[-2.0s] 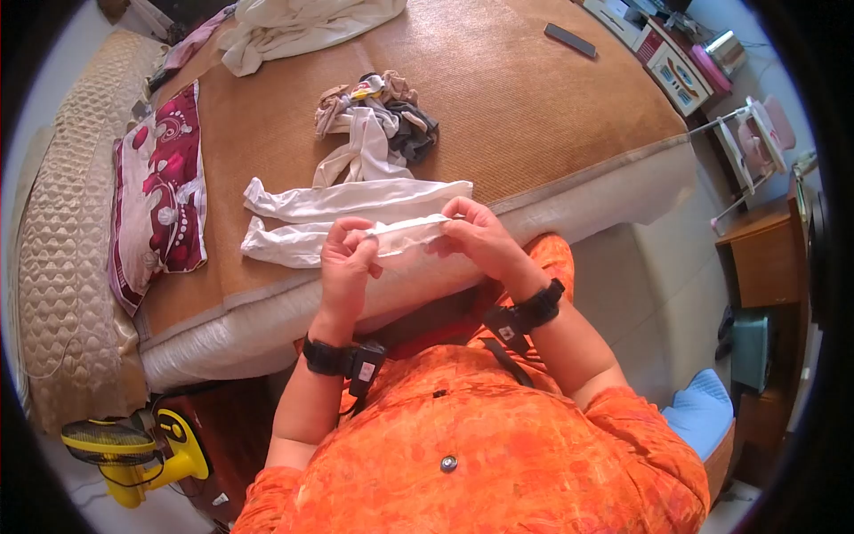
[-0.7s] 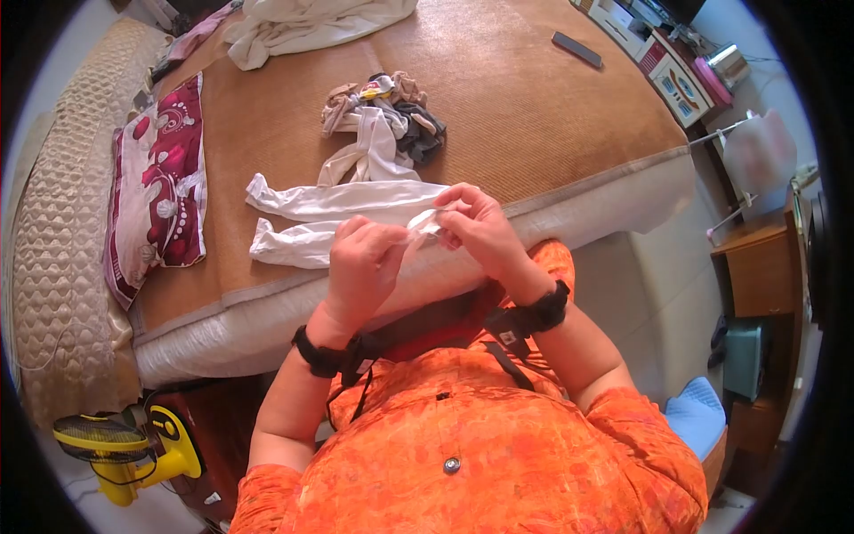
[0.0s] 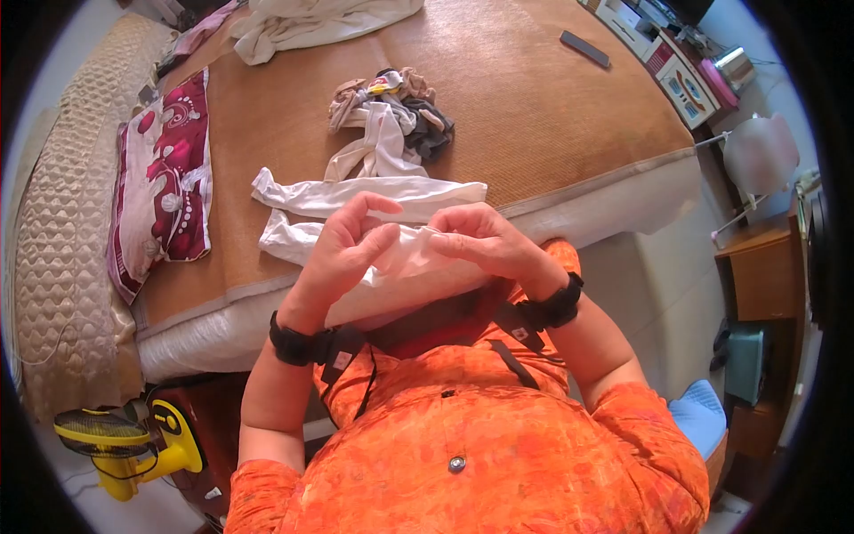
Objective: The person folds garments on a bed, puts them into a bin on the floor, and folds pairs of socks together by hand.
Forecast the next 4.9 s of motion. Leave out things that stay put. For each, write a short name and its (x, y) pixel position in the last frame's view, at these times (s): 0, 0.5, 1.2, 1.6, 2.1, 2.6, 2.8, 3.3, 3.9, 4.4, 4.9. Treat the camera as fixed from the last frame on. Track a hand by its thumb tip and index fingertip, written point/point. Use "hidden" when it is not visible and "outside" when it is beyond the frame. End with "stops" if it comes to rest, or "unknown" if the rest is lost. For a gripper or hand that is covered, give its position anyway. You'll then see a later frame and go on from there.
white arm sleeve: (387, 258) (382, 265) (391, 269) (316, 249) (316, 250) (308, 249) (316, 249) (314, 248) stops
left hand: (394, 226)/(399, 230) (389, 249)/(390, 255) (390, 263)/(382, 257) (411, 258)/(410, 252) (408, 260)/(406, 256) (393, 246)/(389, 251) (404, 251)/(407, 256) (411, 260)/(411, 260) (403, 251)/(406, 248) (406, 242)/(404, 240) (399, 250)/(398, 242)
right hand: (436, 243)/(433, 252) (444, 243)/(442, 249) (450, 259)/(447, 248) (428, 260)/(428, 249) (451, 223)/(447, 226) (430, 248)/(431, 254) (422, 236)/(423, 257) (436, 222)/(428, 238) (430, 231)/(426, 242) (421, 235)/(417, 239) (435, 238)/(419, 226)

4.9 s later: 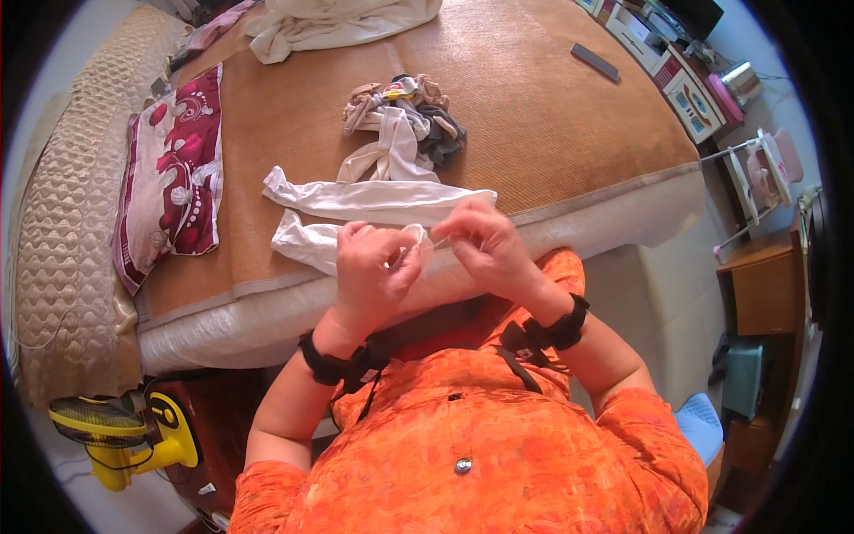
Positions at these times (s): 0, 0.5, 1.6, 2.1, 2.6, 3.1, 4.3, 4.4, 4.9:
white arm sleeve: (323, 248) (387, 279) (327, 255) (326, 254) (396, 274) (376, 271) (363, 249) (369, 249) (376, 252)
left hand: (414, 251)/(412, 243) (405, 237)/(406, 233) (422, 250)/(420, 248) (416, 247)/(412, 249) (385, 251)/(380, 248) (364, 253)/(368, 235) (229, 225)/(227, 218) (249, 226)/(244, 216) (269, 226)/(268, 216)
right hand: (449, 241)/(434, 229) (441, 249)/(442, 253) (444, 247)/(437, 241) (435, 250)/(434, 242) (444, 262)/(446, 260) (465, 273)/(453, 261) (507, 223)/(501, 218) (501, 223)/(496, 219) (493, 247)/(492, 232)

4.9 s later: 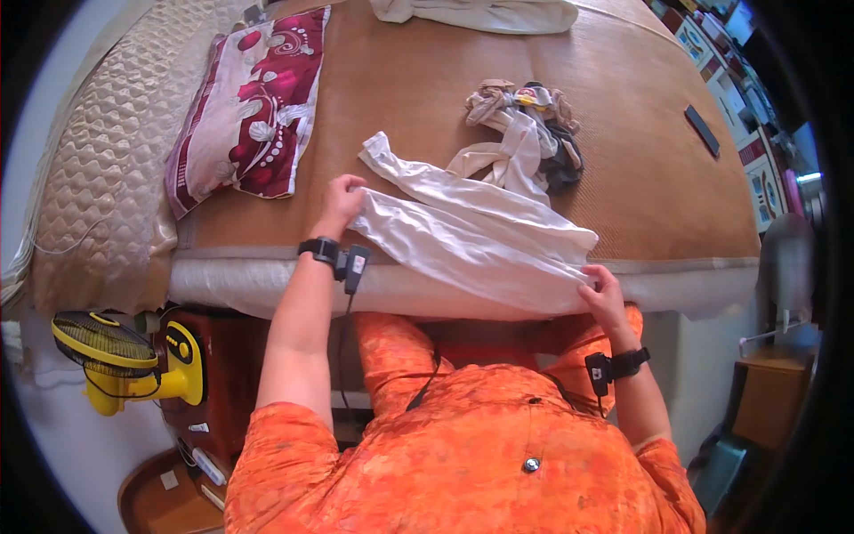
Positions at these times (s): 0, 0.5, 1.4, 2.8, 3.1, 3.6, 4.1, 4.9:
white arm sleeve: (470, 256) (469, 262) (476, 251) (453, 311) (453, 311) (453, 311) (453, 311) (467, 285)
white arm sleeve: (480, 204) (480, 204) (484, 202) (494, 208) (491, 204) (470, 253) (465, 221) (457, 248)
left hand: (357, 192)/(358, 181) (315, 227)/(316, 220) (378, 146)/(368, 138) (307, 153)/(309, 140) (302, 162)/(302, 151) (310, 174)/(312, 165) (317, 188)/(317, 177) (338, 201)/(333, 195)
right hand: (579, 287)/(582, 272) (615, 293)/(617, 295) (585, 255)/(589, 258) (680, 235)/(676, 220) (671, 245)/(671, 227) (638, 267)/(631, 251) (602, 303)/(596, 289) (553, 289)/(560, 284)

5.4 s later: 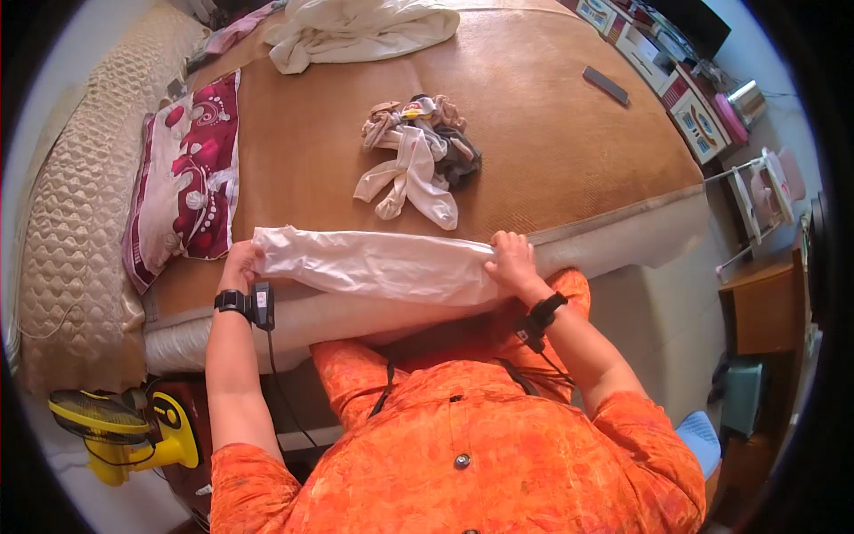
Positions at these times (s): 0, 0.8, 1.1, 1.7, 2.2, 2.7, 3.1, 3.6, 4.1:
white arm sleeve: (376, 276) (399, 254) (378, 255) (391, 259) (286, 273) (294, 264) (262, 293) (273, 284) (268, 277)
white arm sleeve: (376, 260) (383, 236) (371, 245) (391, 248) (343, 250) (339, 241) (330, 258) (339, 258) (329, 258)
left hand: (261, 255)/(266, 241) (241, 213)/(246, 206) (263, 225)/(265, 221) (345, 255)/(346, 250) (313, 272)/(316, 268) (376, 276)/(376, 262) (330, 291)/(333, 280) (309, 258)/(309, 253) (307, 251)/(306, 248)
right hand: (492, 259)/(498, 248) (513, 225)/(508, 223) (476, 238)/(484, 232) (451, 243)/(456, 245) (357, 234)/(353, 234) (403, 261)/(375, 251) (359, 279)/(356, 273) (350, 229)/(344, 219) (350, 281)/(333, 255)

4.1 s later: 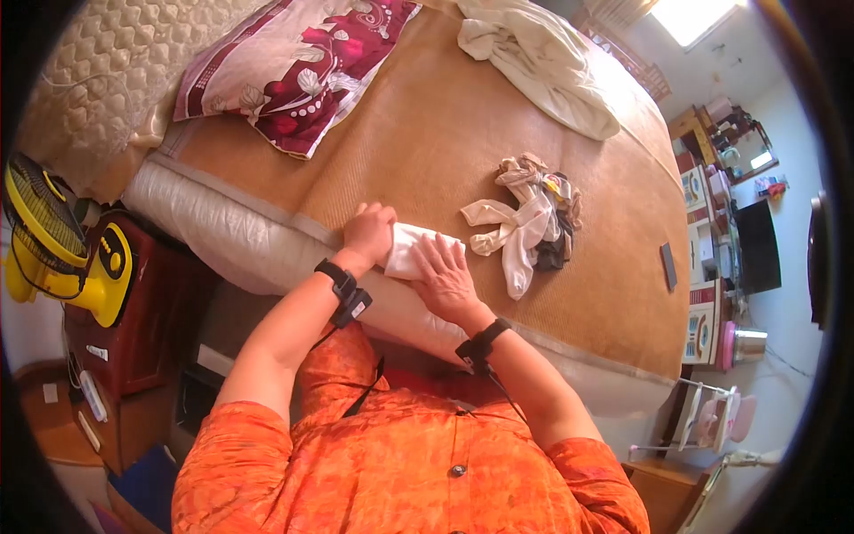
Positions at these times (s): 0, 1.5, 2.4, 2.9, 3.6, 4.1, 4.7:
white arm sleeve: (411, 255) (203, 422) hidden hidden hidden hidden hidden
white arm sleeve: (411, 248) (200, 420) hidden hidden hidden hidden hidden
white sock: (522, 243) (522, 243) (522, 243) (485, 249) (464, 283) (468, 292) (447, 290)
left hand: (393, 224)/(394, 220) (209, 430)/(202, 426) (224, 406)/(225, 407) (394, 284)/(388, 264) (426, 243)/(429, 241) (419, 260)/(413, 249) (504, 312)/(504, 306)
right hand: (416, 282)/(419, 249) (452, 305)/(453, 272) (490, 285)/(496, 263) (466, 292)/(466, 279) (513, 340)/(519, 337) (526, 328)/(525, 317) (517, 318)/(511, 315)

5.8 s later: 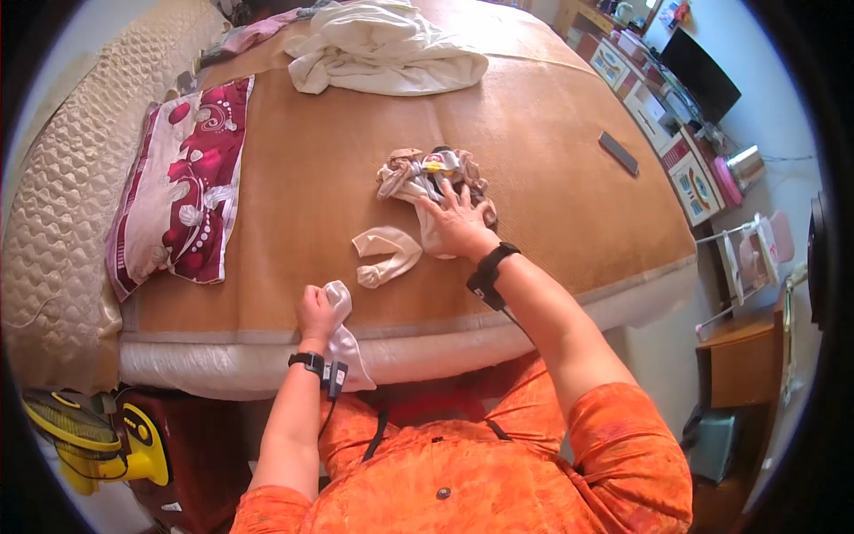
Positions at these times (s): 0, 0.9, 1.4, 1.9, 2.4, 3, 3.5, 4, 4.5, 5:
white sock: (342, 334) (343, 336) (343, 336) (345, 341) (345, 344) (358, 377) (459, 419) (407, 362) (415, 365) (352, 424)
white sock: (428, 223) (393, 237) (370, 247) (460, 239) (449, 246) (479, 285) (467, 376) (402, 314) (403, 310) (377, 399)
light gray sock with yellow decoration: hidden (333, 224) (282, 279) (310, 295) (310, 295) (310, 295) (310, 295) (310, 295) (310, 295) hidden
light gray sock with yellow decoration: hidden (386, 188) (293, 246) (324, 247) stops
dark gray sock: hidden (371, 225) (330, 228) (408, 237) (408, 237) (408, 237) (408, 237) (408, 237) (408, 237) hidden
left hand: (320, 289)/(320, 295) (324, 289)/(322, 294) (323, 290)/(324, 293) (325, 291)/(325, 292) (325, 293)/(323, 288) (351, 342)/(353, 346) (447, 388)/(448, 383) (394, 336)/(392, 339) (389, 340)/(387, 336) (310, 383)/(312, 369)
right hand: (440, 239)/(428, 199) (390, 222)/(395, 202) (370, 217)/(359, 214) (486, 248)/(477, 252) (449, 277)/(468, 260) (515, 287)/(510, 287) (458, 366)/(454, 368) (410, 305)/(414, 300) (416, 325)/(402, 325) (343, 375)/(339, 353)

